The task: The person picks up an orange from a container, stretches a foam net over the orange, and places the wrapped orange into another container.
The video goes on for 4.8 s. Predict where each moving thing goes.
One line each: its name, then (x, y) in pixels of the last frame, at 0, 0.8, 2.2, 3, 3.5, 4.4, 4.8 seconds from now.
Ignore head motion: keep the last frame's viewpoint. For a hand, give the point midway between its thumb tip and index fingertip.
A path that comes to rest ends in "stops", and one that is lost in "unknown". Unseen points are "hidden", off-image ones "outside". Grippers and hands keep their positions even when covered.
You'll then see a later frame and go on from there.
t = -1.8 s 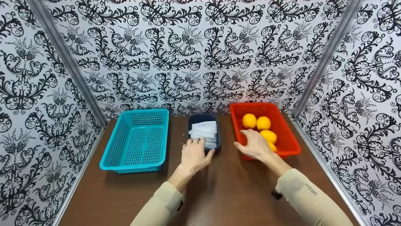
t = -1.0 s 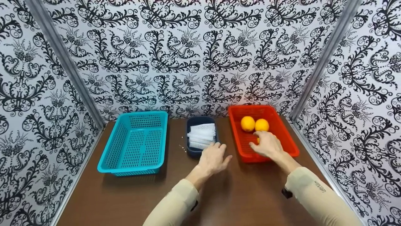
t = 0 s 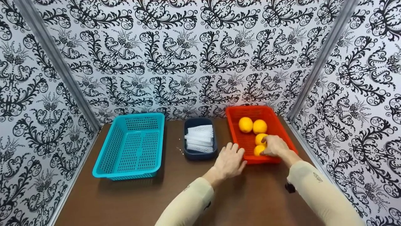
orange: (260, 151) (260, 148) (259, 141) (237, 140) (224, 144) (209, 156) (207, 163)
left hand: (244, 159) (248, 159) (246, 157) (234, 146) (224, 147) (211, 159) (209, 166)
right hand: (262, 149) (264, 152) (259, 143) (237, 141) (224, 144) (209, 157) (208, 164)

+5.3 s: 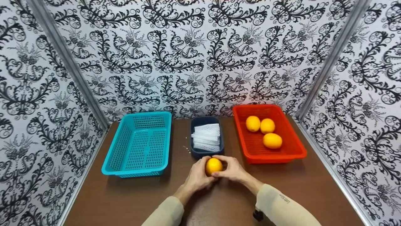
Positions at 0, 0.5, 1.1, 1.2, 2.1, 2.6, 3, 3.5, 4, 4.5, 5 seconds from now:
left hand: (215, 169) (213, 169) (206, 162) (206, 160) (204, 136) (205, 134) (205, 134) (204, 135) (205, 131) stops
right hand: (214, 167) (213, 167) (213, 168) (213, 168) (213, 169) (213, 168) (214, 169) (213, 168) (214, 168) (213, 167) (217, 156)

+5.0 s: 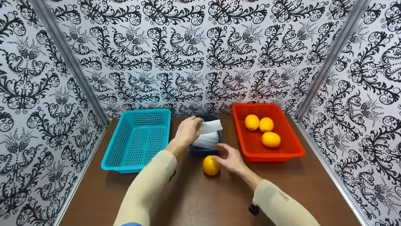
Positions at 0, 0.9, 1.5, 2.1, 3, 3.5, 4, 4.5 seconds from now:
white foam net: (211, 126) (210, 141) (208, 146) (208, 153) (209, 156) (208, 149) (210, 152) (211, 157)
left hand: (203, 125) (204, 137) (202, 138) (200, 134) (213, 144) (207, 143) (206, 145) (204, 156)
right hand: (215, 154) (218, 142) (217, 145) (221, 146) (219, 144) (218, 143) (216, 145) (217, 151)

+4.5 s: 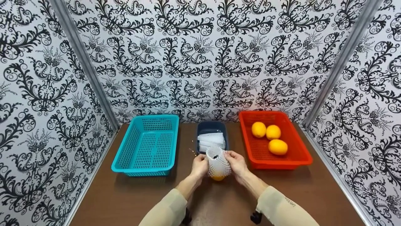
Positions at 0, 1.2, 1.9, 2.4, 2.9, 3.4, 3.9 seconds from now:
orange: (218, 172) (218, 172) (218, 172) (218, 170) (217, 166) stops
right hand: (223, 156) (226, 163) (228, 163) (227, 161) stops

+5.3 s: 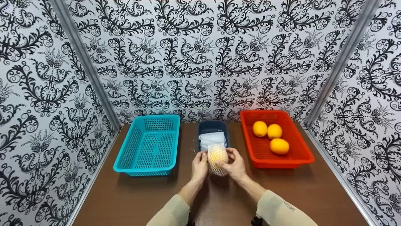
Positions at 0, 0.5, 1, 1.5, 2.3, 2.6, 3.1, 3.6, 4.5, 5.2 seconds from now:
orange: (217, 158) (221, 155) (222, 155) (221, 155) (210, 154) (202, 151) (177, 142) (156, 130) (152, 131) (154, 135)
white foam net: (217, 159) (221, 156) (222, 156) (221, 156) (210, 155) (202, 151) (178, 141) (157, 128) (153, 131) (155, 135)
left hand: (208, 154) (216, 153) (218, 155) (215, 155) (212, 153) (204, 151) (179, 143) (157, 132) (150, 135) (150, 138)
right hand: (222, 159) (226, 155) (227, 154) (225, 155) (220, 154) (212, 154) (192, 165) (176, 170) (171, 170) (171, 169)

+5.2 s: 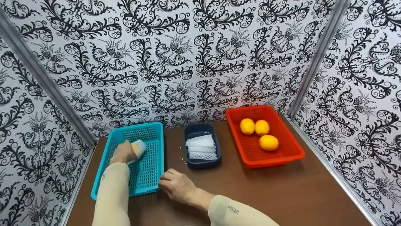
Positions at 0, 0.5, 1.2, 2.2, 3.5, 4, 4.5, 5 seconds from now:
white foam net: (137, 149) (136, 149) (139, 149) (131, 155) stops
left hand: (132, 152) (132, 147) (143, 149) (190, 152) (251, 165) (253, 166) stops
right hand: (160, 186) (161, 189) (186, 171) (243, 144) (266, 144) (264, 145) (264, 146) (264, 139)

